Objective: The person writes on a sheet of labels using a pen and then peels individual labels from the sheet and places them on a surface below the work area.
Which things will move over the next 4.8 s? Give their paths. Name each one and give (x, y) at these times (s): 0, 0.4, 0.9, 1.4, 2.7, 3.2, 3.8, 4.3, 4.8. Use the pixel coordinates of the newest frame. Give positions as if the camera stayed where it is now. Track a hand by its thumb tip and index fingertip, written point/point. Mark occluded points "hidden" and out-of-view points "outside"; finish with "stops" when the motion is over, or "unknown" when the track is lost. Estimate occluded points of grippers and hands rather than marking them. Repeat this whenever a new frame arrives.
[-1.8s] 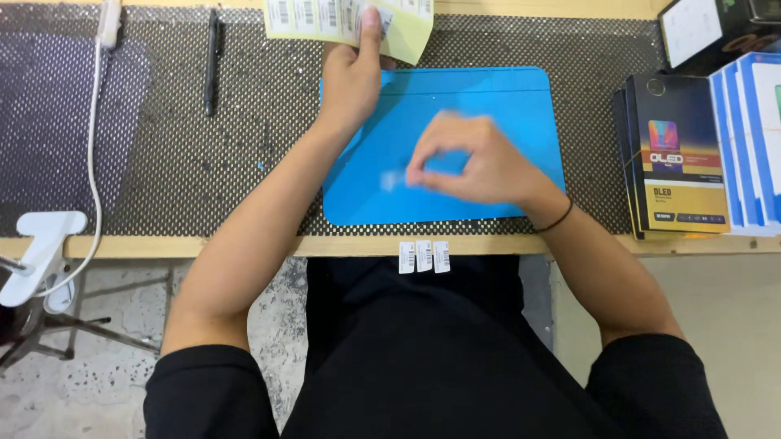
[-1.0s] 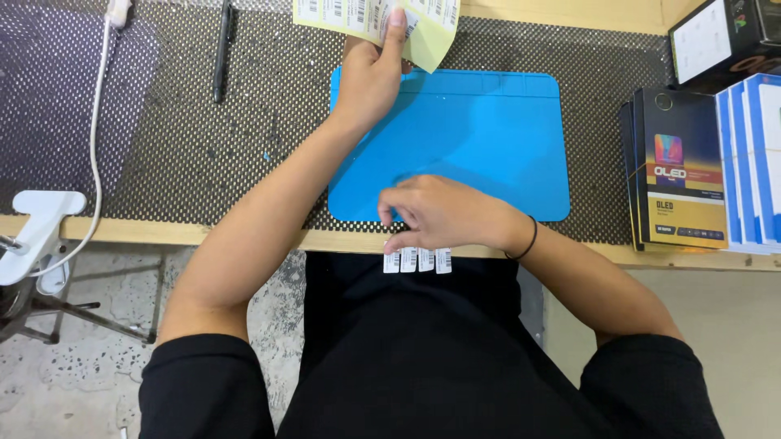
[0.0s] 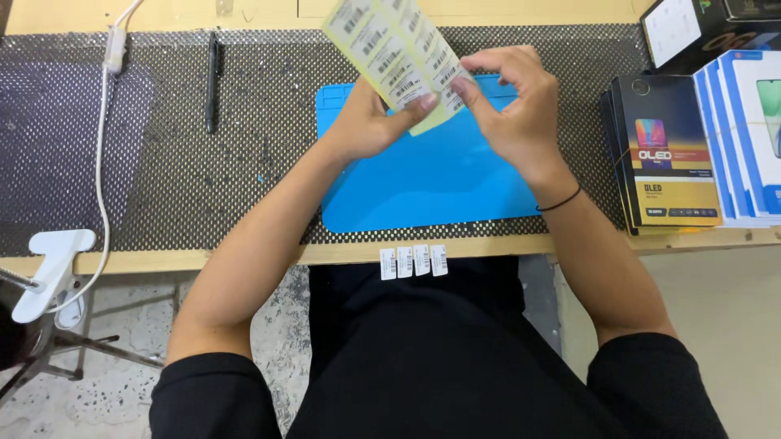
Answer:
yellow sheet of barcode labels: (397, 55) (406, 51) (387, 50) (390, 56) (393, 44) (378, 48) (381, 55) (375, 43) (388, 40)
small white barcode label: (454, 98) (447, 100) (438, 235) (455, 262) stops
small white barcode label: hidden hidden hidden hidden (429, 86) (367, 263) (363, 270) (366, 263) (366, 263)
left hand: (432, 100)/(440, 63) (425, 82)/(433, 51) (379, 43)/(377, 34) (384, 47)/(382, 34) (405, 61)/(417, 37) (359, 37)/(351, 23) (364, 38)/(362, 27) (365, 34)/(363, 29) (400, 68)/(414, 29)
right hand: (454, 78)/(462, 66) (449, 80)/(463, 79) (448, 222)/(447, 222) (447, 254)/(453, 250) (442, 85)/(449, 85) (369, 251)/(371, 249) (358, 264)/(359, 238) (369, 183)/(383, 179) (464, 53)/(448, 33)

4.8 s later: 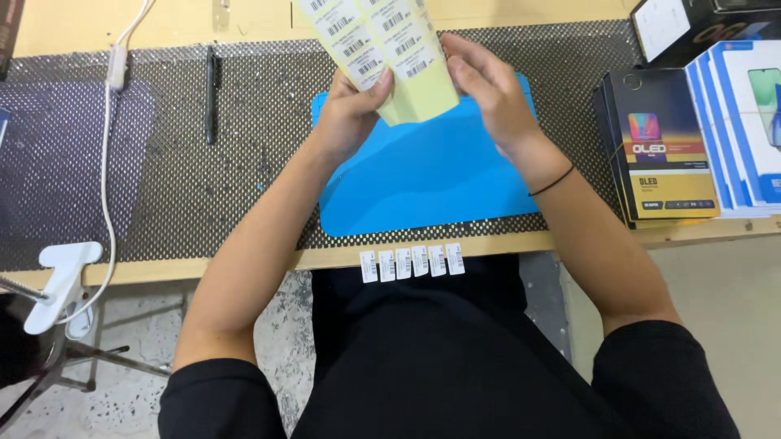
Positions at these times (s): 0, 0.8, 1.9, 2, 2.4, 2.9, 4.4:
yellow sheet of barcode labels: (381, 49) (396, 55) (412, 68) (412, 68) (410, 68) (413, 59) (375, 86)
left hand: (393, 75)/(405, 37) (337, 16)/outside (361, 32)/(351, 31) (361, 33)/(352, 32) (352, 30)/(343, 32) (346, 27)/(316, 2) (436, 81)/(428, 55)
right hand: (455, 58)/(440, 39) (465, 56)/(482, 11) (468, 44)/(484, 11) (469, 44)/(484, 17) (481, 38)/outside (489, 37)/(491, 14) (440, 78)/(445, 75)

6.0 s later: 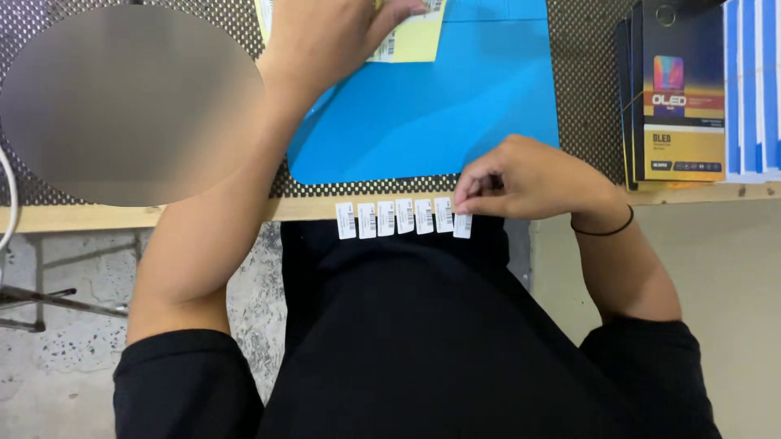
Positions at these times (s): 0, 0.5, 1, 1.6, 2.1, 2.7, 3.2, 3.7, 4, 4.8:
yellow sheet of barcode labels: hidden hidden outside outside outside outside outside outside (386, 0) outside
small white barcode label: hidden hidden outside (457, 18) (490, 221) (481, 224) stops
right hand: (458, 214)/(458, 214) (452, 212)/(483, 180) outside (458, 7)/(471, 16) (481, 213)/(470, 198) (469, 209)/(494, 157) (426, 27)/(432, 1) (463, 2)/outside (446, 23)/outside (431, 15)/outside

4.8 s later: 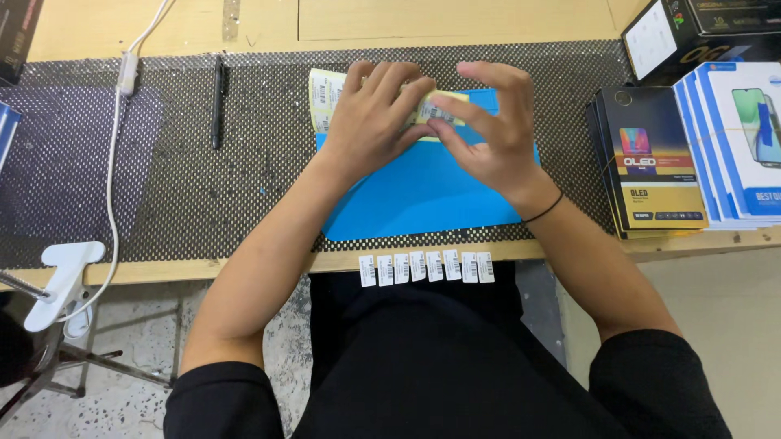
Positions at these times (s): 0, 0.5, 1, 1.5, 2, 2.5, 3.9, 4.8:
yellow sheet of barcode labels: (384, 104) (382, 111) (381, 114) stops
small white barcode label: (439, 112) (427, 112) (423, 113) (420, 114) (420, 115) (421, 115) (468, 202) (504, 263)
left hand: (444, 129)/(426, 83) (442, 135)/(430, 87) (441, 135)/(426, 84) (441, 134)/(424, 85) (436, 133)/(416, 94) (431, 132)/(414, 96) (424, 152)/(416, 89) (430, 146)/(416, 91)
right hand: (430, 112)/(439, 97) (431, 101)/(435, 109) (426, 106)/(425, 104) (426, 110)/(425, 109) (428, 105)/(423, 103) (424, 107)/(429, 106) (465, 189)/(459, 189) (492, 259)/(503, 237)

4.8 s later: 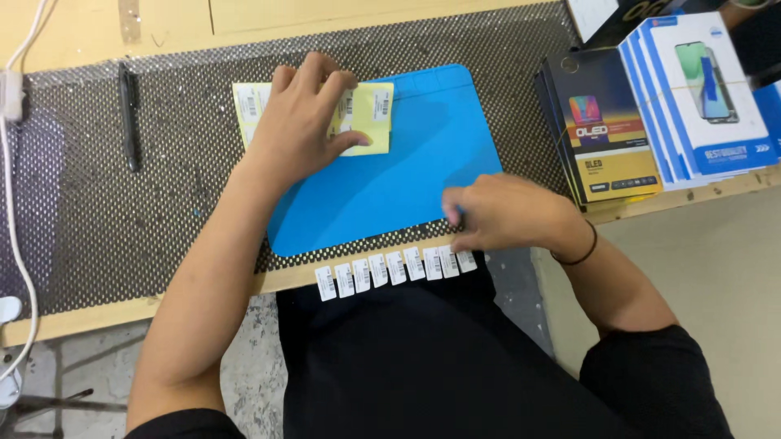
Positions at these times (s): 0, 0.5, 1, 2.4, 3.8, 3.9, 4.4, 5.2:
yellow sheet of barcode labels: (315, 117) (280, 94) (302, 115) (305, 117) (305, 112) (305, 105) (335, 94) (369, 73)
small white barcode label: (382, 104) (369, 77) hidden (390, 112) (476, 262) stops
left hand: (376, 140)/(351, 82) (349, 131)/(325, 64) (349, 122)/(338, 75) (333, 87)/(334, 82) (330, 95)/(334, 87) (337, 99)/(343, 95) (373, 117)/(370, 104) (309, 72)/(341, 59)
right hand: (456, 251)/(465, 226) (483, 257)/(490, 233) (358, 96)/(351, 74) (395, 116)/(399, 109) (401, 41)/(367, 54) (405, 48)/(372, 54) (395, 84)/(384, 82) (416, 106)/(386, 68)

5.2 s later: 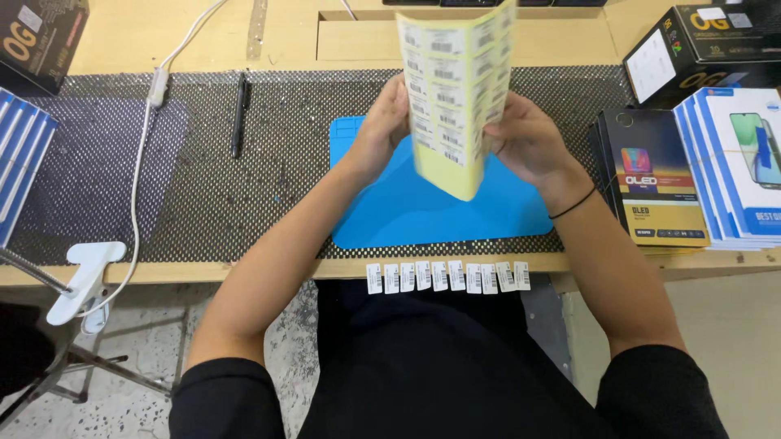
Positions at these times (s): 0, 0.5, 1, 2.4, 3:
yellow sheet of barcode labels: (454, 98) (438, 67) (399, 97) (321, 89) (322, 88)
left hand: (406, 92)/(429, 87) (376, 65)/(368, 72) (349, 88)/(334, 74) (389, 106)/(373, 64) (435, 169)/(427, 118)
right hand: (487, 130)/(466, 97) (497, 76)/(486, 77) (460, 119)/(467, 94) (450, 135)/(449, 118) (428, 164)/(432, 127)

